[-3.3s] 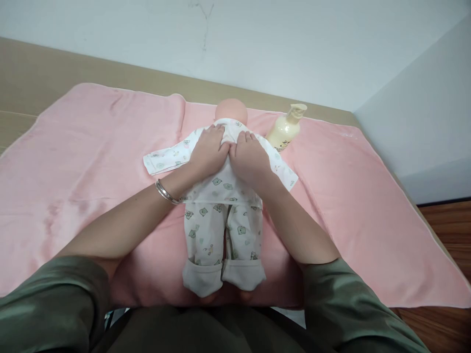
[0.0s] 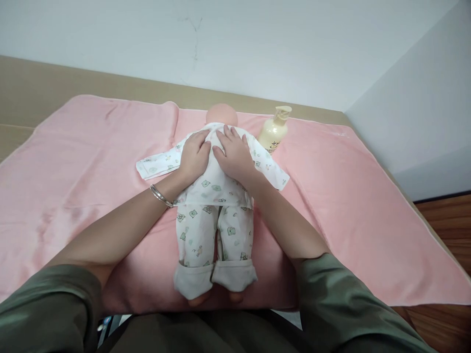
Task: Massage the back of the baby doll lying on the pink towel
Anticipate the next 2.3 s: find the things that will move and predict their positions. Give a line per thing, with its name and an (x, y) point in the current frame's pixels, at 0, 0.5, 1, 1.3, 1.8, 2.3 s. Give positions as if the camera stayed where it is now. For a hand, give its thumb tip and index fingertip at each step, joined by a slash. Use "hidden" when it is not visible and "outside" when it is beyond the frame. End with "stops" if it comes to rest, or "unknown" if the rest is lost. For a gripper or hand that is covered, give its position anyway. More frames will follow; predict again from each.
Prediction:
left hand: (208, 142)/(215, 131) (208, 142)/(216, 132) (208, 123)/(218, 120) (246, 86)/(262, 92) (247, 87)/(254, 95) (185, 86)/(203, 95)
right hand: (216, 145)/(216, 129) (217, 144)/(217, 129) (295, 82)/(278, 63) (290, 101)/(294, 73) (273, 109)/(274, 96) (276, 112)/(277, 96)

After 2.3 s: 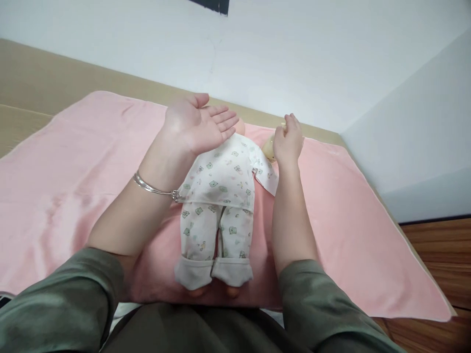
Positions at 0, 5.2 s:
left hand: (209, 98)/(220, 106) (220, 124)/(231, 125)
right hand: (281, 128)/(282, 114) (215, 144)/(208, 129)

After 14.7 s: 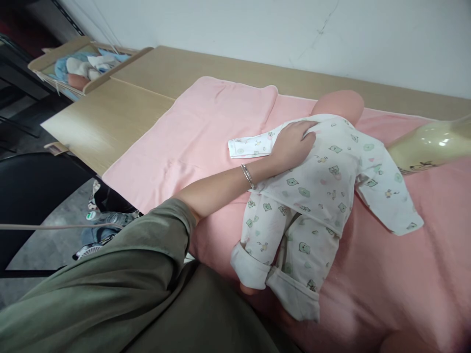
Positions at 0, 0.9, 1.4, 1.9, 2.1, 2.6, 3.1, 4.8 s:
baby doll in white patterned pajamas: (305, 191) (296, 198) stops
left hand: (309, 131)/(323, 126) (310, 135)/(320, 127) (314, 134)/(322, 136) (309, 136)/(320, 129) (309, 136)/(321, 129) (310, 137)/(320, 129) (319, 138)/(320, 126) unknown

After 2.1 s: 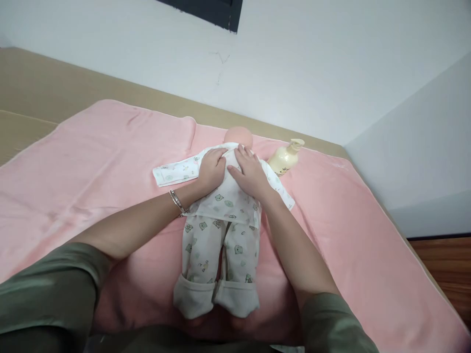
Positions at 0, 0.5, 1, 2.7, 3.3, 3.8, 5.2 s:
right hand: (229, 166)/(233, 150) (232, 164)/(233, 150) (236, 164)/(243, 152) (233, 166)/(243, 158) (240, 159)/(244, 150) (237, 165)/(243, 160) (235, 165)/(240, 164)

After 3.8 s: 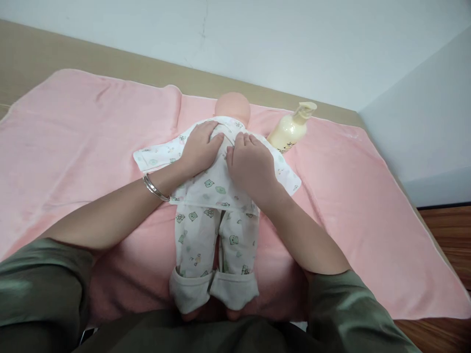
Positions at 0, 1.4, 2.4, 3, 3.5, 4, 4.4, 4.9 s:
left hand: (220, 133)/(223, 124) (221, 136)/(225, 126) (226, 142)/(226, 127) (226, 142)/(227, 128) (225, 140)/(228, 130) (223, 136)/(230, 127) (224, 144)/(229, 128) (218, 134)/(224, 125)
right hand: (231, 142)/(238, 135) (228, 143)/(235, 141) (233, 136)/(233, 129) (233, 136)/(233, 129) (232, 135)/(234, 132) (230, 143)/(231, 133) (234, 138)/(234, 128) (229, 140)/(234, 126)

